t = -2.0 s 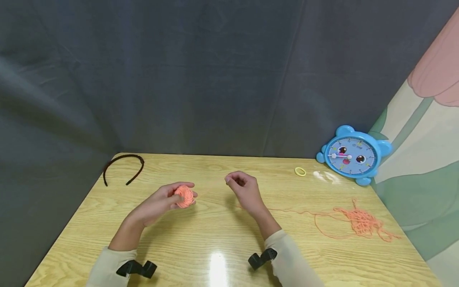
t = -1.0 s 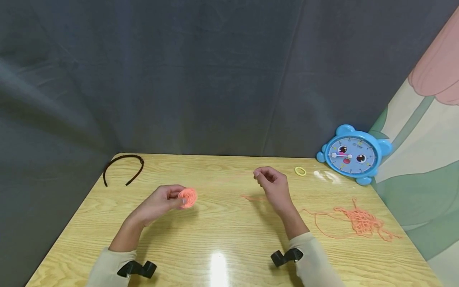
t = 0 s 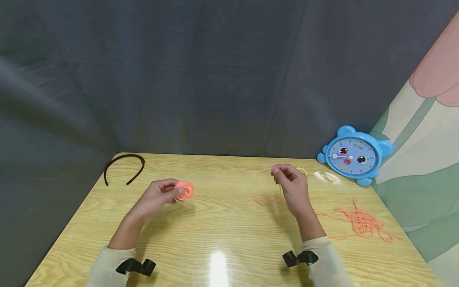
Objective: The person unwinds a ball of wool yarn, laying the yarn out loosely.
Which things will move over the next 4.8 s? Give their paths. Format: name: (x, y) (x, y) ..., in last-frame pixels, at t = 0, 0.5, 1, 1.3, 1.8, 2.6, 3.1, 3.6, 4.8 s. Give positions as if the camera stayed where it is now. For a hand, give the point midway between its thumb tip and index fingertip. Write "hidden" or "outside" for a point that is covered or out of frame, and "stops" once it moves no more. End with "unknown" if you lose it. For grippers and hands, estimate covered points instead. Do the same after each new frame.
ball of orange yarn: (184, 191) (183, 192) (178, 188) (178, 187) (179, 191) (179, 199) (177, 195) (180, 205) (176, 199)
left hand: (189, 189) (189, 187) (185, 183) (184, 182) (185, 186) (186, 193) (185, 191) (188, 200) (184, 192)
right hand: (278, 170) (289, 167) (301, 166) (316, 164) (335, 161) (354, 160) (356, 161) (369, 165) (420, 176)

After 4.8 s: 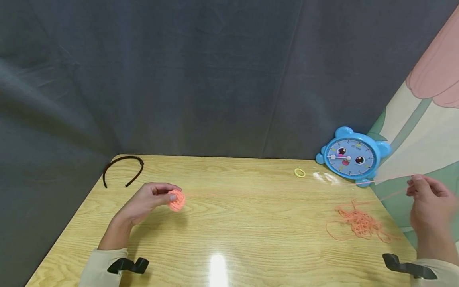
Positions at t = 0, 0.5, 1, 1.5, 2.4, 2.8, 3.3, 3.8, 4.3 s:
ball of orange yarn: (176, 200) (173, 198) (176, 199) (177, 199) (194, 188) (193, 189) (196, 189) (192, 186) (190, 183)
left hand: (184, 194) (180, 191) (183, 193) (184, 193) (201, 182) (201, 183) (201, 185) (200, 186) (198, 181)
right hand: (417, 176) (414, 191) (378, 209) (356, 184) (242, 182) (211, 194) (221, 190) (237, 182) (252, 178)

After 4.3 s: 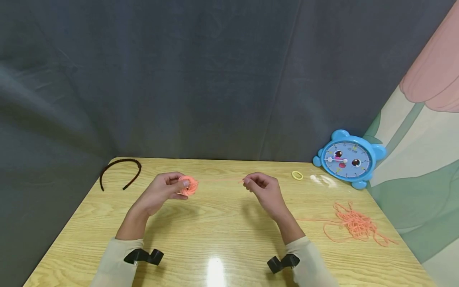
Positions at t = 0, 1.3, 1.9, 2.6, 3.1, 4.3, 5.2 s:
ball of orange yarn: (188, 186) (178, 179) (177, 179) (175, 174) (174, 173) stops
left hand: (196, 183) (186, 177) (184, 177) (183, 173) (179, 174) (174, 169) (178, 171)
right hand: (250, 181) (295, 169) (322, 167) (340, 170) (348, 175) (404, 185) (371, 206)

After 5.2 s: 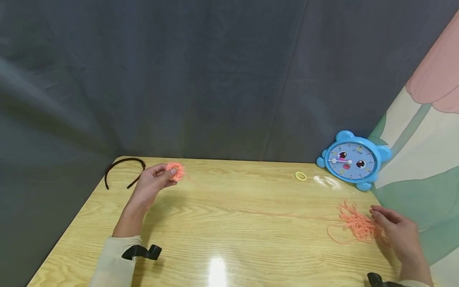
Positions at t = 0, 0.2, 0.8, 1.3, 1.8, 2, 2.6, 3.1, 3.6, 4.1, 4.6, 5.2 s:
right hand: (376, 208) (373, 203) (306, 176) (252, 174) (217, 179) (212, 182) (206, 188) (226, 179) (249, 176) (272, 173) (294, 167) (323, 162)

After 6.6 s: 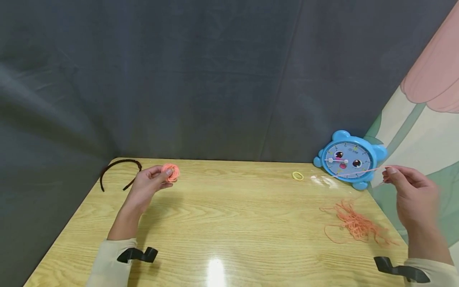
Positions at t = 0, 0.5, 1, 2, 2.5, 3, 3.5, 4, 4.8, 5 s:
ball of orange yarn: (170, 172) (169, 174) (166, 174) (155, 168) (156, 169) (159, 170) (161, 171) (164, 172) (172, 175) (173, 175)
left hand: (177, 170) (176, 170) (174, 171) (164, 165) (166, 166) (169, 167) (171, 167) (175, 169) (181, 172) (182, 173)
right hand: (393, 168) (429, 167) (449, 168) (429, 196) (378, 211) unknown

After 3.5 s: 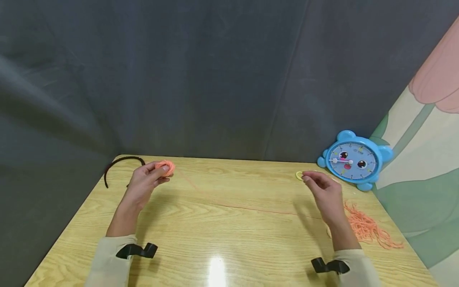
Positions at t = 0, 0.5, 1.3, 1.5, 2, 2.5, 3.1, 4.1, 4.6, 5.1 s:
ball of orange yarn: (165, 168) (168, 170) (175, 172) (176, 173) (179, 173) (178, 173) (178, 175) (178, 171) (178, 174) (174, 173)
left hand: (174, 165) (178, 167) (184, 170) (185, 171) (187, 172) (185, 172) (185, 172) (185, 171) (183, 173) (180, 172)
right hand: (308, 176) (239, 176) (192, 178) (193, 181) (214, 179) (232, 180) (254, 176) (281, 172) (301, 169) (322, 170)

